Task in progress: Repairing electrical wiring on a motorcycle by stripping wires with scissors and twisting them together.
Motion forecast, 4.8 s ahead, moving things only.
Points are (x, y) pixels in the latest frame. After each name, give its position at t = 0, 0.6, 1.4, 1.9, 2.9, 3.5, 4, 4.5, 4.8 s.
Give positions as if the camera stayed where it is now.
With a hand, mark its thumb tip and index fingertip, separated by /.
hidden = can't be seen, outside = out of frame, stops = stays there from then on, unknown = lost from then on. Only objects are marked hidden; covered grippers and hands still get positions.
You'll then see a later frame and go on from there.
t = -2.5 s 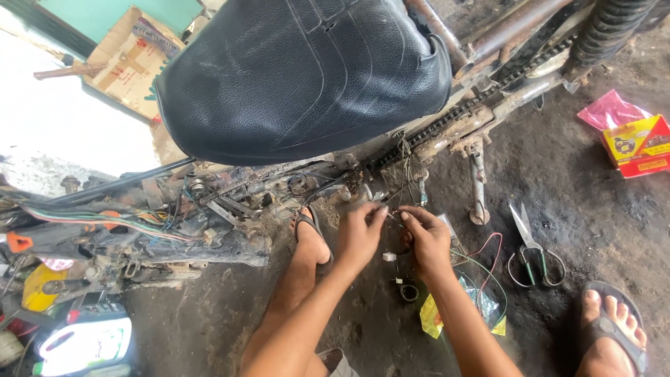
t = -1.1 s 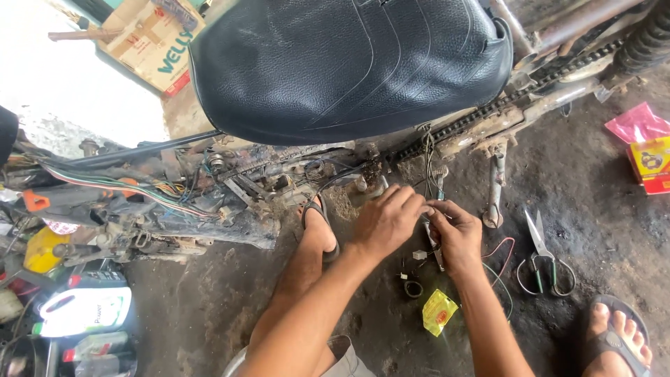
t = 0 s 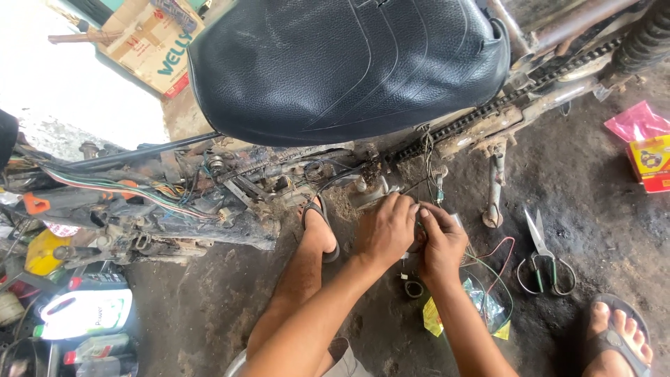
left hand: (415, 206)/(409, 207) (413, 206)/(414, 203) (410, 204)/(415, 201) (406, 202)/(405, 202) (412, 204)/(412, 213) (421, 207)/(418, 201) (417, 200)/(418, 203) (404, 189)/(407, 192) (396, 186)/(401, 191)

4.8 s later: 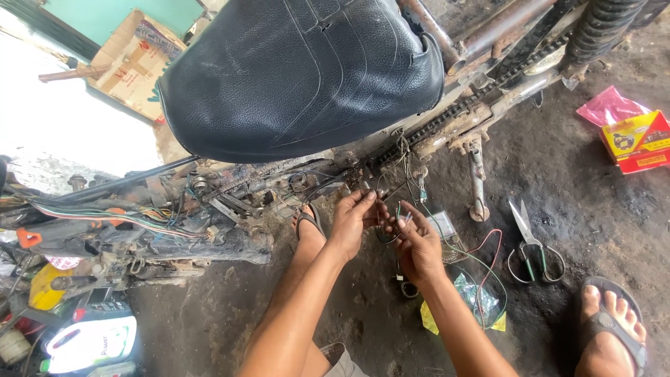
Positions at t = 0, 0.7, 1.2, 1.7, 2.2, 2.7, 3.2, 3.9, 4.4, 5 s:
short wire pigtail with white plug: (389, 232) (392, 231) (393, 232) (413, 224) (422, 222) (429, 223) (399, 213) (391, 213) (391, 213) (390, 219)
left hand: (374, 192)/(380, 196) (396, 210)/(391, 206) (394, 210)/(387, 207) (407, 191)/(397, 184) (395, 188)/(394, 187) (386, 178)/(393, 183) (381, 198)/(379, 195) (379, 204)/(380, 199) (381, 199)/(382, 200) (374, 198)/(372, 196)
right hand: (400, 221)/(405, 202) (395, 227)/(401, 212) (395, 224)/(400, 215) (413, 218)/(423, 205) (423, 218)/(428, 205) (437, 216)/(444, 205) (399, 216)/(400, 205) (391, 206)/(389, 201) stops

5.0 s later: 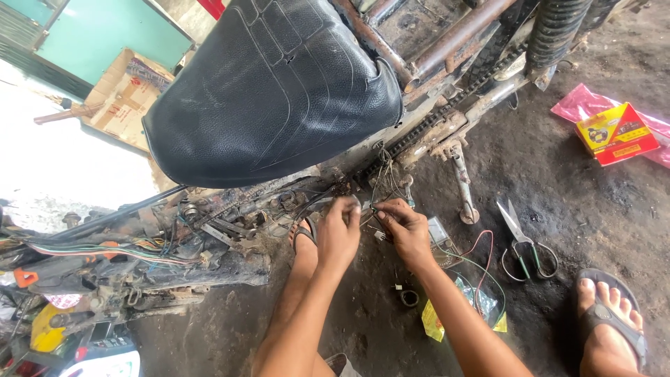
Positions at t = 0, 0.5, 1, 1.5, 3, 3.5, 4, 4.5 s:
left hand: (361, 209)/(361, 206) (372, 211)/(372, 214) (375, 214)/(372, 210) (369, 212)/(371, 219) (373, 213)/(373, 213) (377, 210)/(373, 215) (377, 216)/(374, 210) (372, 213)/(369, 218)

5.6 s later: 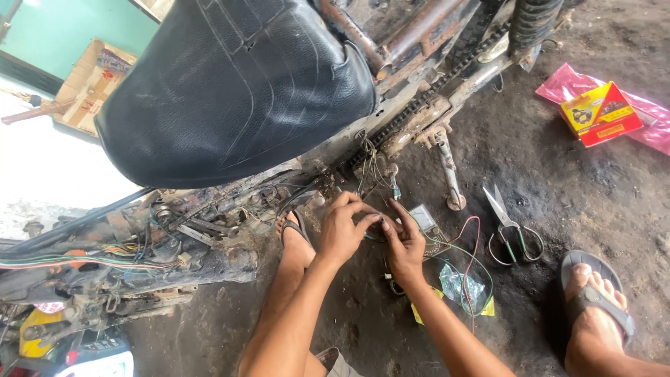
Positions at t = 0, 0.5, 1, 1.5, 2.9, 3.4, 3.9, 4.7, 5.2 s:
short wire pigtail with white plug: (377, 230) (388, 231) (391, 229) (376, 229) (360, 224) (365, 222) (360, 226) (362, 224) (368, 224)
bundle of thin motorcycle wires: (370, 171) (372, 165) (379, 160) (375, 173) (365, 181) stops
left hand: (377, 217)/(376, 213) (393, 203)/(389, 200) (411, 185)/(408, 181) (380, 202)/(379, 196) (353, 219)/(355, 216) (347, 220)/(355, 208) (351, 218)/(350, 224) (353, 217)/(354, 225) (358, 218)/(357, 216)
right hand: (388, 225)/(395, 200) (386, 226)/(385, 221) (373, 240)/(376, 234) (383, 232)/(381, 225) (368, 233)/(357, 220) (374, 229)/(361, 217) (370, 232)/(358, 220) (373, 231)/(361, 218) (378, 227)/(365, 215)

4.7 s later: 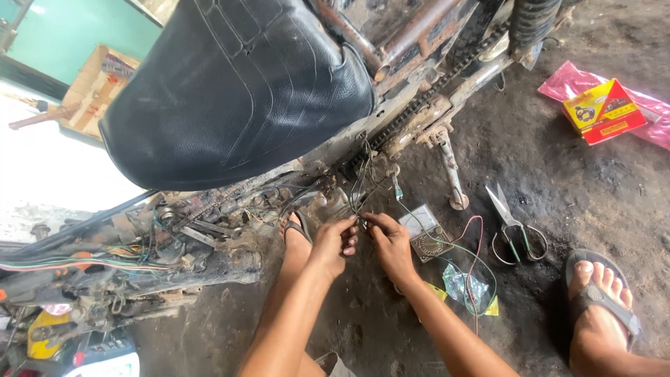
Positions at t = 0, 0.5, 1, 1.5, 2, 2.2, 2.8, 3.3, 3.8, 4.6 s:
left hand: (353, 216)/(354, 224) (358, 216)/(357, 215) (360, 222)/(358, 220) (357, 213)/(352, 218) (357, 216)/(359, 209) (362, 215)/(366, 215) (359, 213)/(360, 221) (360, 218)/(358, 217) (360, 216)/(361, 224) (351, 225)/(361, 238)

